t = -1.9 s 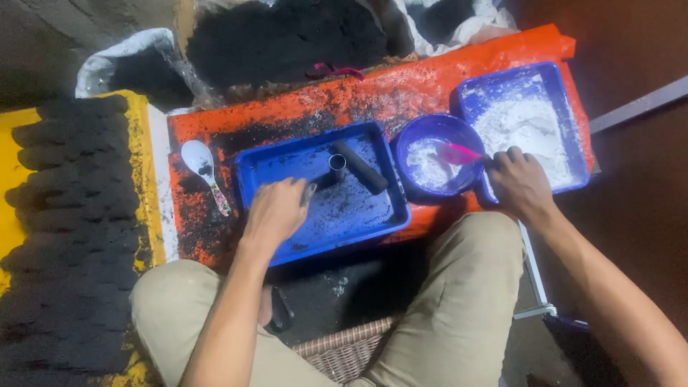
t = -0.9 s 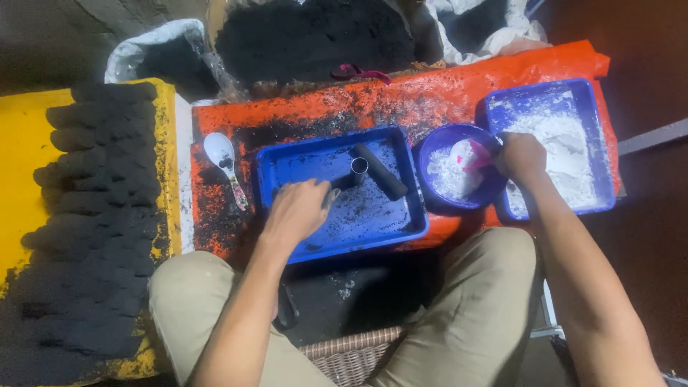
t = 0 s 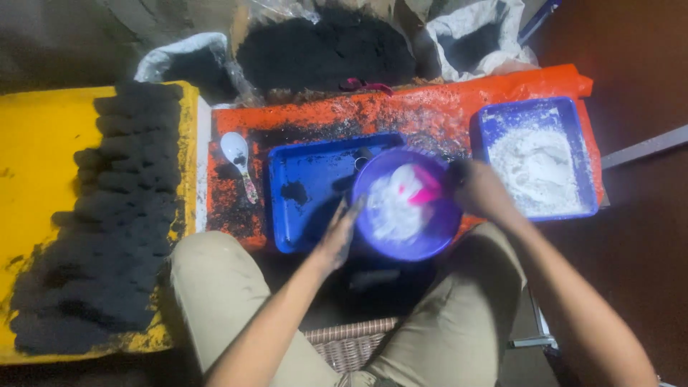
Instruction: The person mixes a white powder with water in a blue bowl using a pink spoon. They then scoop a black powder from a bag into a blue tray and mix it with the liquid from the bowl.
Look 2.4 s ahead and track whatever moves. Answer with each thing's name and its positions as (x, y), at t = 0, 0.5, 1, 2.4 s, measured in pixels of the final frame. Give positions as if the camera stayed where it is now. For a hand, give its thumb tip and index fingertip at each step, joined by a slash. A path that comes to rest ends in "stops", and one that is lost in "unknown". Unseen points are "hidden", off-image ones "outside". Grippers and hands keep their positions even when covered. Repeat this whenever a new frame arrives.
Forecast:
round blue-purple bowl: (406, 205) (357, 236) (365, 232) (352, 202)
pink plastic spoon: (432, 191) (392, 227) (395, 217) (383, 183)
left hand: (363, 198)/(354, 194) (322, 222)/(306, 229) (329, 213)/(314, 220) (313, 191)/(327, 157)
right hand: (459, 191)/(449, 178) (417, 246)/(425, 241) (415, 257)/(405, 224) (400, 201)/(396, 195)

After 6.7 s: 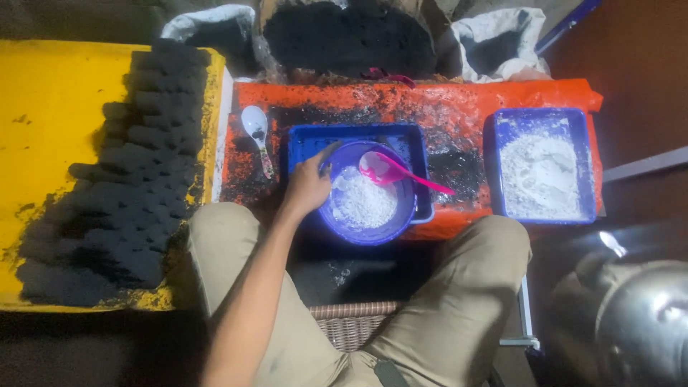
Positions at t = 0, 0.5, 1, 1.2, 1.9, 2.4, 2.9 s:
steel kettle: hidden hidden (549, 259) (543, 247) (535, 240) (544, 242) (548, 244)

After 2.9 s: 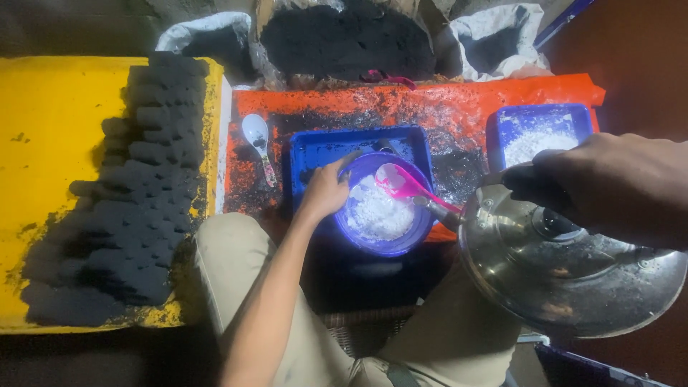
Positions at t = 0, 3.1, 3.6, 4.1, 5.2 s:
pink plastic spoon: (413, 188) (413, 188) (413, 188) (413, 188) (385, 194)
left hand: (347, 173)/(359, 149) (338, 183)/(348, 157) (341, 189)/(347, 163) (340, 178)/(348, 153) (344, 176)/(362, 155)

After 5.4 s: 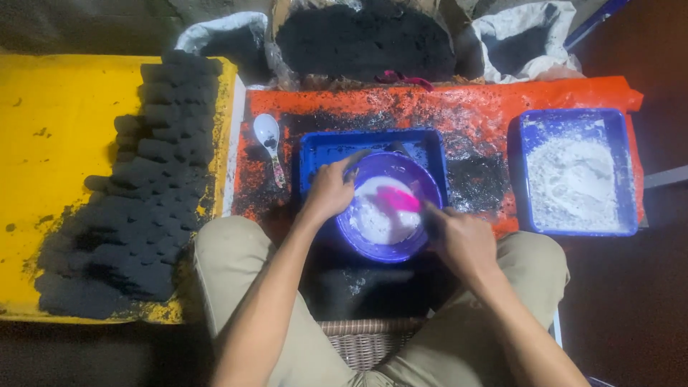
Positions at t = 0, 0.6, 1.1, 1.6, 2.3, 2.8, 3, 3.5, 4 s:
round blue-purple bowl: (388, 207) (380, 197) (377, 204) (379, 198) (371, 196) stops
pink plastic spoon: (410, 202) (395, 220) (380, 203) (379, 195) (379, 208) (367, 215) (403, 202) (382, 219) (364, 212)
left hand: (355, 178)/(372, 156) (344, 169)/(362, 145) (345, 175)/(357, 159) (343, 169)/(351, 155) (337, 167)/(343, 153) stops
right hand: (432, 232)/(424, 214) (416, 238)/(411, 227) (402, 228)/(392, 209) (399, 220)/(393, 213) (402, 235)/(390, 217) (390, 238)/(379, 220) (422, 241)/(421, 218) (410, 249)/(400, 230) (393, 240)/(375, 215)

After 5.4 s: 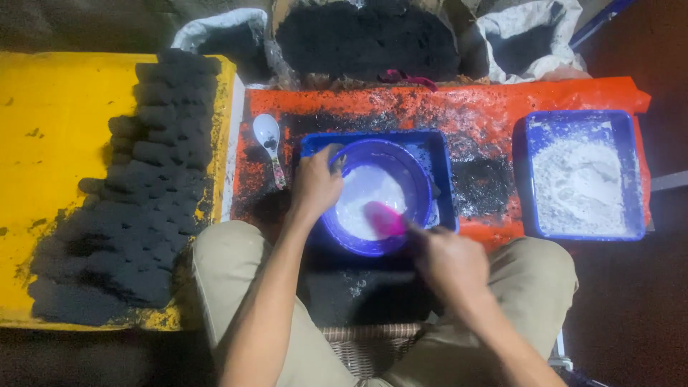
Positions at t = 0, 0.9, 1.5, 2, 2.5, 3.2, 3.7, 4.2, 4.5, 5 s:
pink plastic spoon: (394, 224) (413, 193) (401, 209) (359, 210) (402, 176) (413, 184) (410, 184) (406, 184) (407, 218) (375, 189)
left hand: (338, 165)/(346, 151) (345, 171)/(354, 153) (342, 169)/(349, 151) (338, 165)/(347, 149) (344, 168)/(352, 152) stops
right hand: (419, 258)/(416, 238) (438, 224)/(428, 206) (430, 245)/(412, 218) (389, 235)/(369, 213) (425, 208)/(413, 182) (431, 218)/(421, 190) (437, 220)/(424, 200) (436, 224)/(414, 194) (427, 248)/(413, 216) (405, 211)/(385, 190)

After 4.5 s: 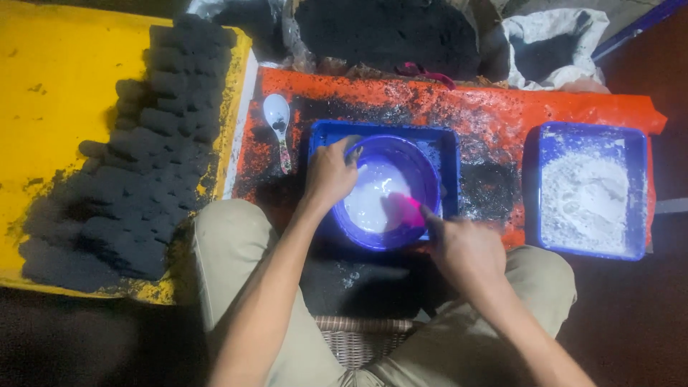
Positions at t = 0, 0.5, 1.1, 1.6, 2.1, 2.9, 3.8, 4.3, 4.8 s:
pink plastic spoon: (415, 213) (385, 180) (386, 178) (396, 174) (404, 176) (388, 216) (426, 185) (380, 211) (396, 171)
right hand: (432, 245)/(421, 212) (414, 205)/(396, 182) (403, 206)/(393, 188) (410, 205)/(408, 179) (418, 209)/(413, 186) (413, 243)/(401, 222) (446, 227)/(435, 199) (404, 241)/(391, 216) (413, 206)/(405, 179)

